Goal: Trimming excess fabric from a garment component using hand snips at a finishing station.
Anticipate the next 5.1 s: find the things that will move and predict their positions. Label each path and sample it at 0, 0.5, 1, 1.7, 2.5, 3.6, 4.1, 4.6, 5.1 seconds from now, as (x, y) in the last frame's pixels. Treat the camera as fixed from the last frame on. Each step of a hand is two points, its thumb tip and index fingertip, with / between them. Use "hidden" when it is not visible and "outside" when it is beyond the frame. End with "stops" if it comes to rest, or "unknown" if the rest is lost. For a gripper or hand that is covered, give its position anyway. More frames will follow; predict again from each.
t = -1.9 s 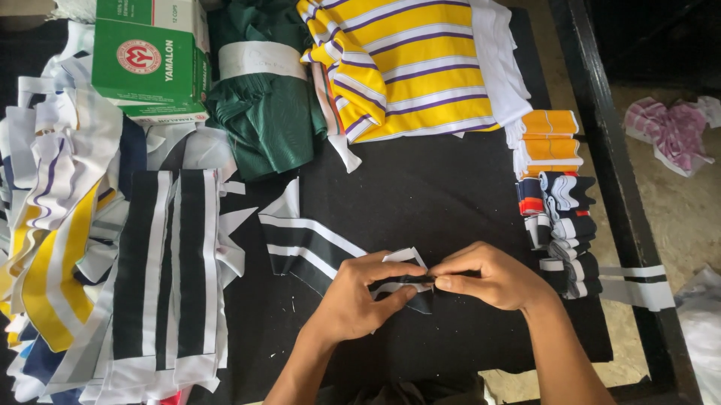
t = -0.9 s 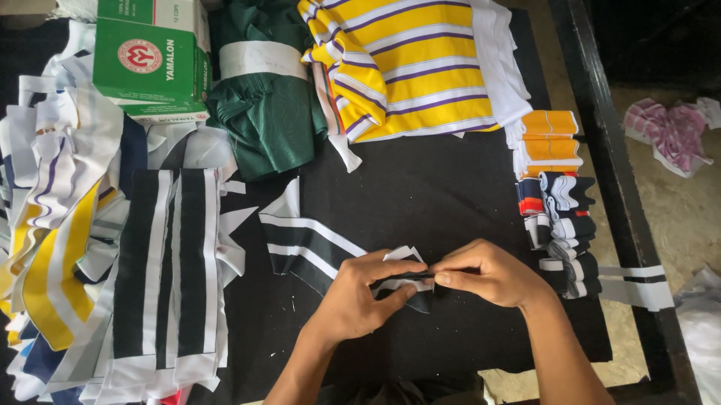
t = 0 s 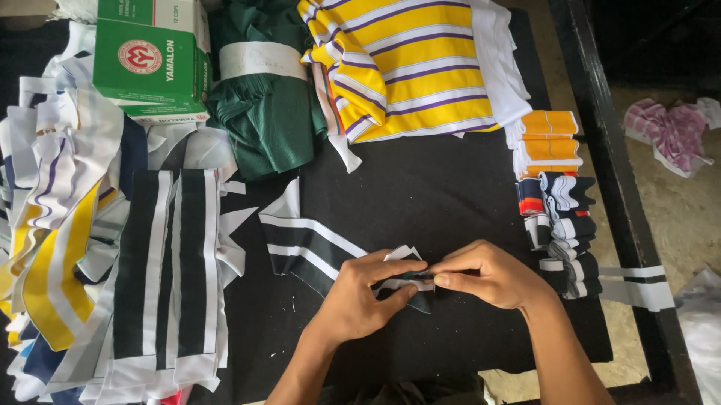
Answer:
left hand: (416, 289)/(425, 264) (419, 289)/(427, 264) (415, 289)/(424, 259) (415, 288)/(424, 259) (401, 276)/(413, 253) (408, 285)/(410, 279) (407, 283)/(411, 274) (409, 282)/(411, 269) (408, 280)/(410, 267)
right hand: (436, 282)/(423, 279) (431, 279)/(450, 298) (434, 277)/(426, 286) (433, 278)/(422, 281) (447, 279)/(429, 282) (440, 280)/(423, 284) (438, 278)/(423, 284) (437, 277)/(422, 275) (436, 276)/(420, 273)

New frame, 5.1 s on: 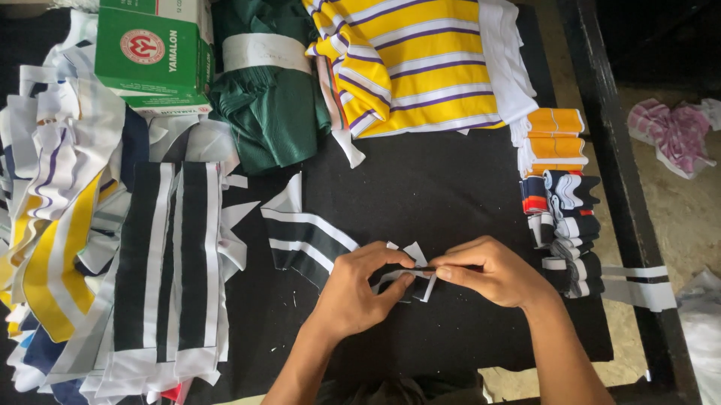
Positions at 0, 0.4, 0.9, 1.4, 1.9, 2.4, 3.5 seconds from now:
red and green thread snips: (446, 268) (449, 268) (448, 269) (452, 265) (442, 255) (443, 247) (450, 240)
left hand: (412, 276)/(414, 264) (411, 278)/(413, 263) (405, 278)/(409, 269) (399, 269)/(392, 249) (419, 288)/(403, 270) (409, 271)/(416, 243) (383, 262)/(406, 266)
right hand: (440, 273)/(423, 270) (445, 273)/(429, 269) (444, 274)/(427, 275) (450, 271)/(431, 265) (422, 281)/(407, 253) (419, 262)/(429, 261) (431, 253)/(436, 254)

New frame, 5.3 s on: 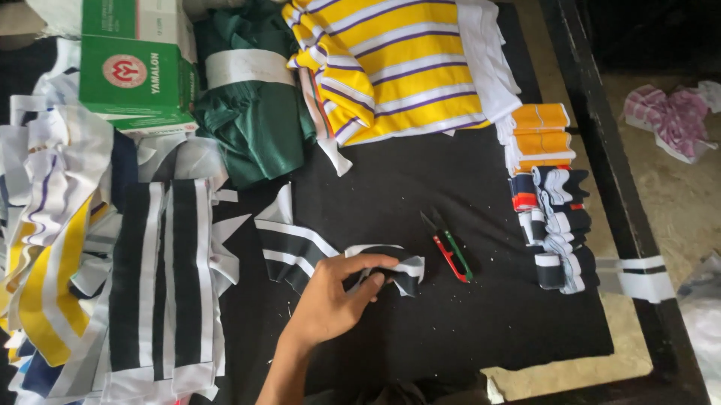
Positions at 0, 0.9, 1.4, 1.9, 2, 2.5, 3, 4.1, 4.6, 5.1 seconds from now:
red and green thread snips: (448, 247) (448, 247) (448, 247) (449, 244) (449, 246) (448, 227) (431, 259) stops
left hand: (379, 275)/(397, 267) (379, 273)/(394, 263) (395, 278)/(396, 272) (385, 272)/(385, 263) (384, 271)/(385, 257) (379, 269)/(386, 258) (376, 263)/(383, 247) (390, 281)/(395, 259) stops

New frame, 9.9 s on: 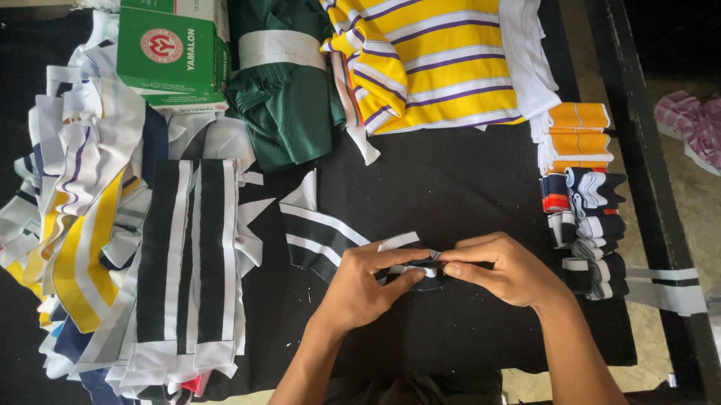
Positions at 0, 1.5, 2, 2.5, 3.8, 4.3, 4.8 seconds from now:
left hand: (423, 276)/(429, 252) (403, 268)/(414, 251) (396, 263)/(412, 257) (407, 281)/(418, 258) (417, 290)/(430, 267) stops

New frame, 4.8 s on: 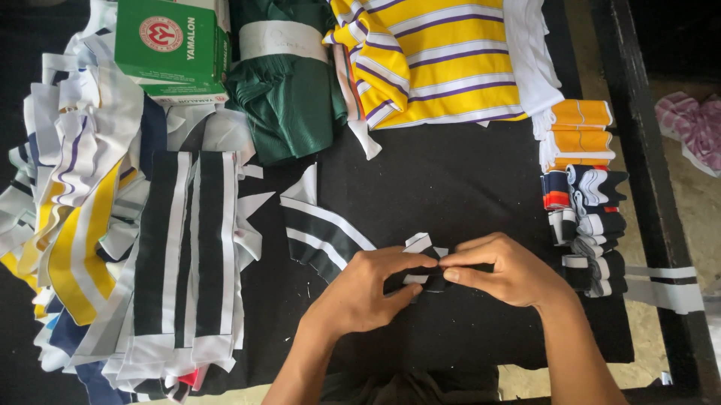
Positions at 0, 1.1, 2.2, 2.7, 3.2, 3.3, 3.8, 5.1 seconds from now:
red and green thread snips: (453, 268) (450, 269) (463, 249) (481, 247) (474, 237) (473, 238) (474, 235) (468, 266)
black fabric strip with white stripes: (357, 250) (358, 250) (362, 249) (367, 258) (372, 258) (373, 257) (371, 252) (369, 250)
left hand: (421, 288)/(436, 262) (421, 291)/(438, 259) (408, 272)/(423, 275) (407, 283)/(388, 283) (413, 284)/(431, 286) (426, 288)/(423, 285) (421, 277)/(423, 275) (421, 276)/(430, 258)
right hand: (446, 275)/(432, 268) (442, 276)/(429, 269) (438, 267)/(437, 257) (461, 265)/(467, 268) (453, 248)/(462, 254) (451, 248)/(460, 255) (451, 241)/(450, 245) (459, 272)/(449, 277)

